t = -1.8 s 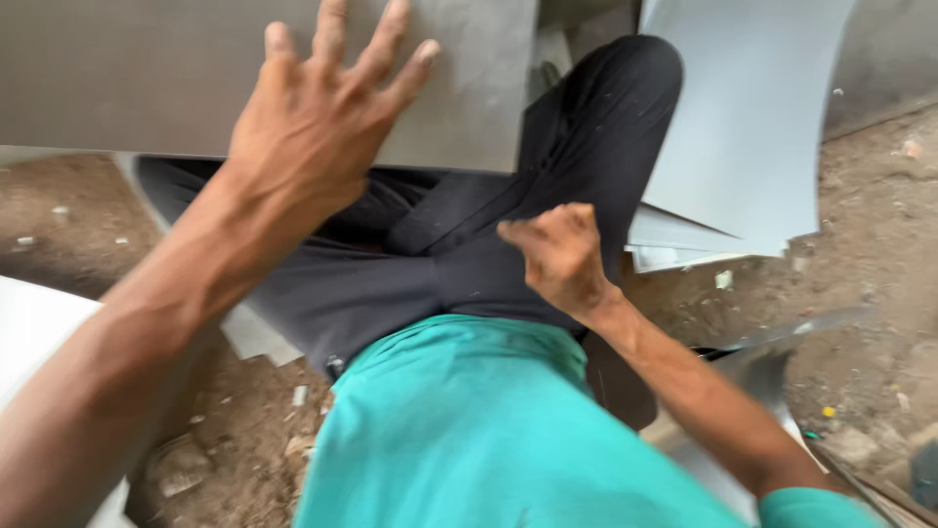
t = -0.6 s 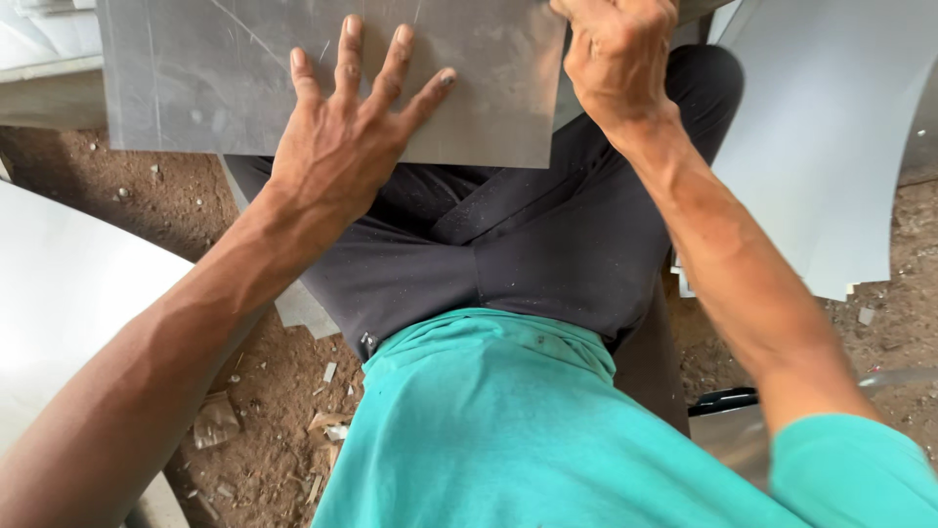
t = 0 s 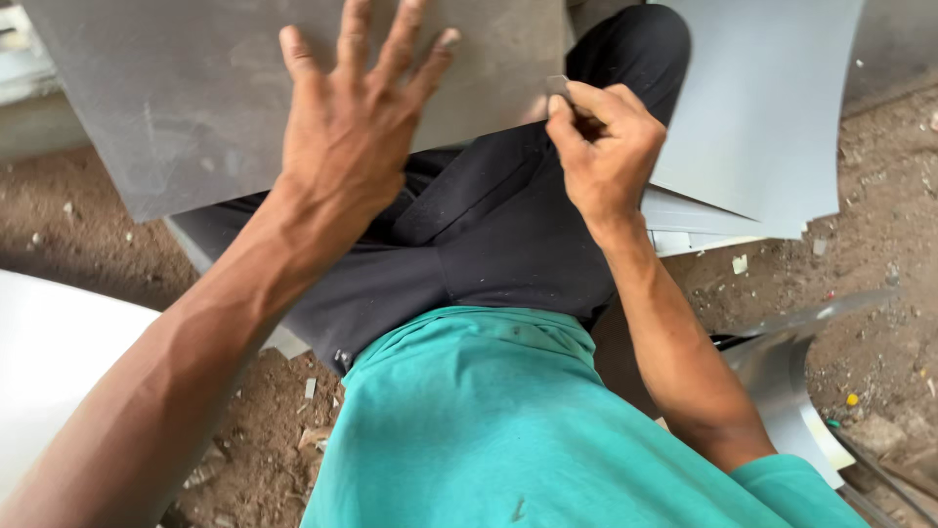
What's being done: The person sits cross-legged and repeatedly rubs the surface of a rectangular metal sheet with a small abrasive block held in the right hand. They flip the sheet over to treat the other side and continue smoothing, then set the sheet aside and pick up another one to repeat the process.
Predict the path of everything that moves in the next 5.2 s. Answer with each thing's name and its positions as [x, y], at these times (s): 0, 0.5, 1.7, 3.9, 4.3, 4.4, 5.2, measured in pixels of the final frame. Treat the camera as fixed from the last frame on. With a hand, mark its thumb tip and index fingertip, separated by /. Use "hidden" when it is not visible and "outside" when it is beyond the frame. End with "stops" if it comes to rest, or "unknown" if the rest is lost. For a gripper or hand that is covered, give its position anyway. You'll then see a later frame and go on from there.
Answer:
small dark abrasive block: [557, 89] [635, 111] [510, 14] [647, 222] [644, 184] [667, 120] [594, 106]
rectangular metal sheet: [300, 51] [305, 52] [222, 59] [770, 88] stops
rectangular metal sheet: hidden hidden hidden hidden outside outside [257, 45]
left hand: [382, 131]/[447, 35] [377, 136]/[444, 47] [302, 145]/[385, 60] unknown
right hand: [547, 99]/[553, 88] [638, 115]/[626, 99] [532, 19]/[526, 19] [662, 216]/[639, 189] [647, 180]/[650, 162] [665, 116]/[673, 93] [540, 194]/[531, 184]

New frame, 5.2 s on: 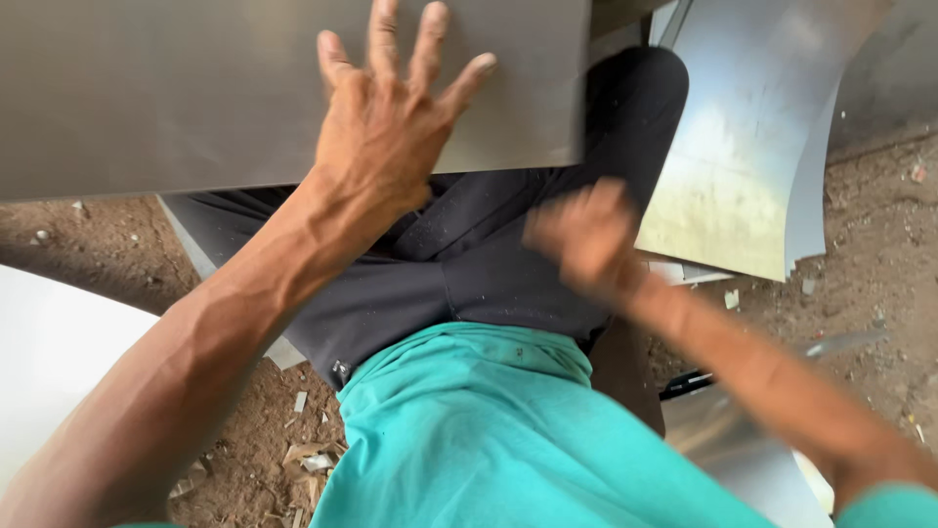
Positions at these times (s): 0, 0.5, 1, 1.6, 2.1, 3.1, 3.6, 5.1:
small dark abrasive block: [592, 128] [539, 115] [639, 137] [593, 78] [546, 17] [625, 152] hidden [588, 142]
rectangular metal sheet: [271, 59] [280, 70] [309, 80] [310, 71] [271, 59] [307, 30] [279, 57] [344, 86]
left hand: [401, 161]/[492, 51] [428, 130]/[504, 25] [420, 143]/[508, 34] [417, 127]/[507, 39] [340, 134]/[447, 70] [367, 130]/[424, 65] [320, 168]/[379, 104] [389, 157]/[455, 81]
right hand: [539, 212]/[530, 201] [527, 129]/[537, 109] [662, 149]/[644, 150] [544, 145]/[553, 139] [584, 7]/[558, 10] [626, 148]/[627, 122] unknown

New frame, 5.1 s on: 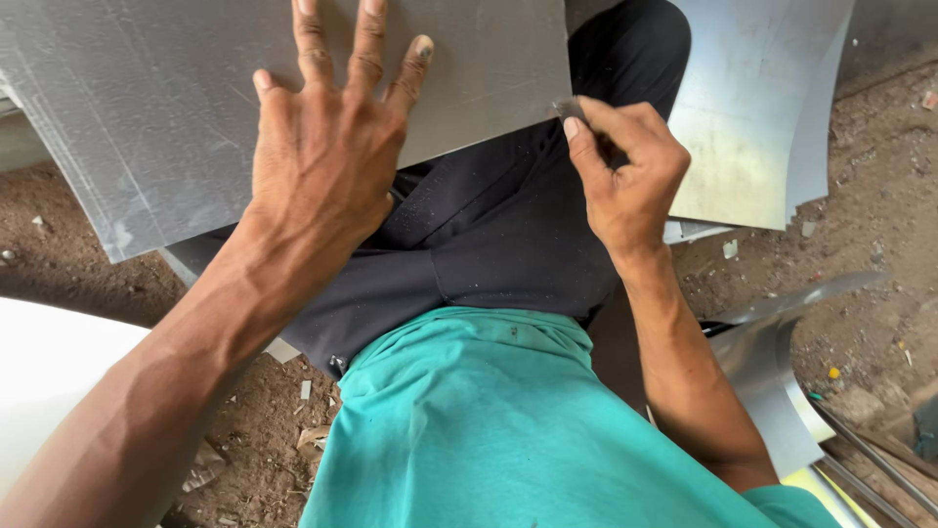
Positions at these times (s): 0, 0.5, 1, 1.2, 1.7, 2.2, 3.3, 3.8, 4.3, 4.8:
small dark abrasive block: [569, 110] [567, 78] [492, 16] [550, 32] [687, 71] outside [612, 98] [566, 124] [460, 21] hidden
rectangular metal sheet: [293, 66] [209, 57] [202, 64] [186, 52] [173, 68] [161, 84] [234, 94] [229, 72] [180, 64] [241, 52]
left hand: [355, 140]/[418, 48] [262, 127]/[347, 50] [296, 111]/[342, 37] [284, 107]/[351, 36] unknown
right hand: [562, 121]/[568, 98] [587, 90]/[589, 70] [508, 68]/[496, 62] [493, 235]/[481, 233] [694, 59]/[684, 20] [480, 30]/[467, 40] [624, 114]/[607, 90] [545, 112]/[549, 98] [479, 111]/[469, 77] [655, 120]/[620, 113]

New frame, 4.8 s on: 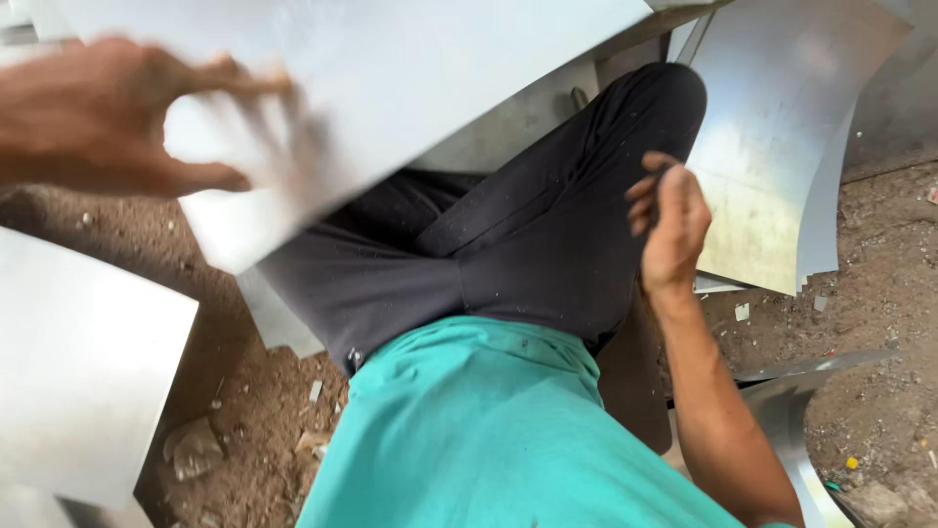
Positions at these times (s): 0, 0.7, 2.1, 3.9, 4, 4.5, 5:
small dark abrasive block: hidden hidden [584, 136] [518, 56] [517, 55] [556, 57] [491, 174]
rectangular metal sheet: [337, 66] [288, 82] [342, 105] [274, 88] [280, 87] [289, 73] [286, 102]
left hand: [244, 180]/[297, 66] [350, 167]/[410, 102] [414, 162]/[477, 76] [361, 149]/[420, 82] [360, 150]/[418, 83] [372, 142]/[436, 85] [390, 140]/[454, 84]

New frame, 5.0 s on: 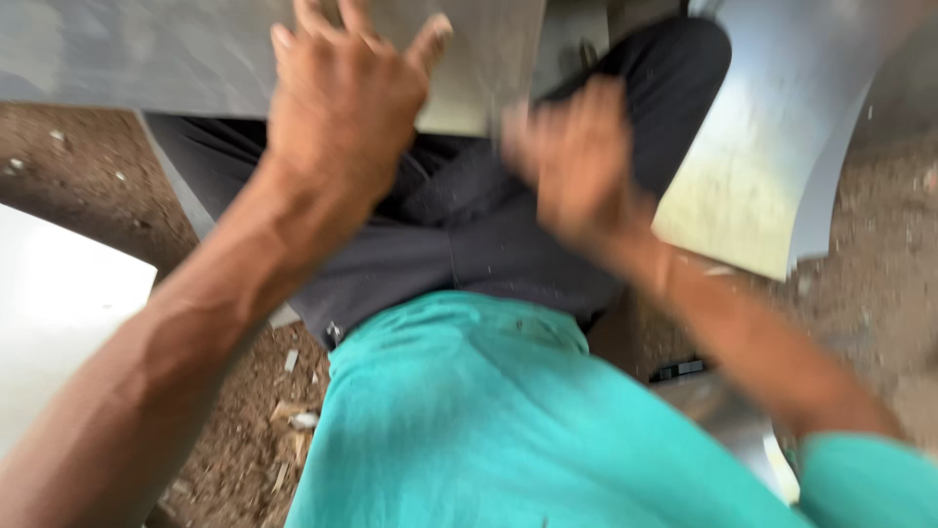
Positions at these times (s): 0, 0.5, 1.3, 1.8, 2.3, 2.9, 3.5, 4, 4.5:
small dark abrasive block: [500, 129] [604, 100] [626, 229] [634, 275] [602, 207] [729, 92] outside [620, 41] [649, 84]
rectangular metal sheet: [256, 29] outside [688, 14] [788, 111] stops
rectangular metal sheet: hidden hidden outside outside outside outside outside outside [338, 14]
left hand: [381, 82]/[461, 16] [179, 51]/outside [625, 181]/[633, 125] [774, 185]/[790, 143] unknown
right hand: [504, 126]/[495, 138] [666, 51]/[570, 91] [667, 272]/[642, 273] [622, 250]/[616, 238] [595, 198]/[577, 179] [784, 59]/[710, 30] [614, 3]/[595, 3] [571, 149]/[558, 158] [627, 95]/[631, 92]

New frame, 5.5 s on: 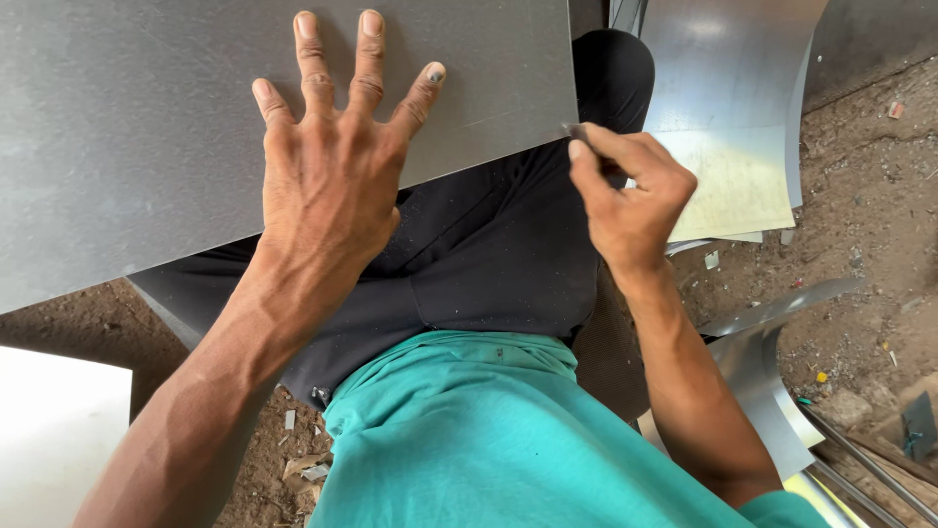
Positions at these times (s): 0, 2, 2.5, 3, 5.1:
small dark abrasive block: [573, 133] hidden hidden [446, 160] [579, 203]
rectangular metal sheet: [256, 95] [236, 115] [310, 101] [304, 113] [87, 118]
left hand: [362, 158]/[429, 72] [292, 229]/[357, 102] [365, 177]/[417, 55] [400, 166]/[474, 51] [55, 216]/[180, 132]

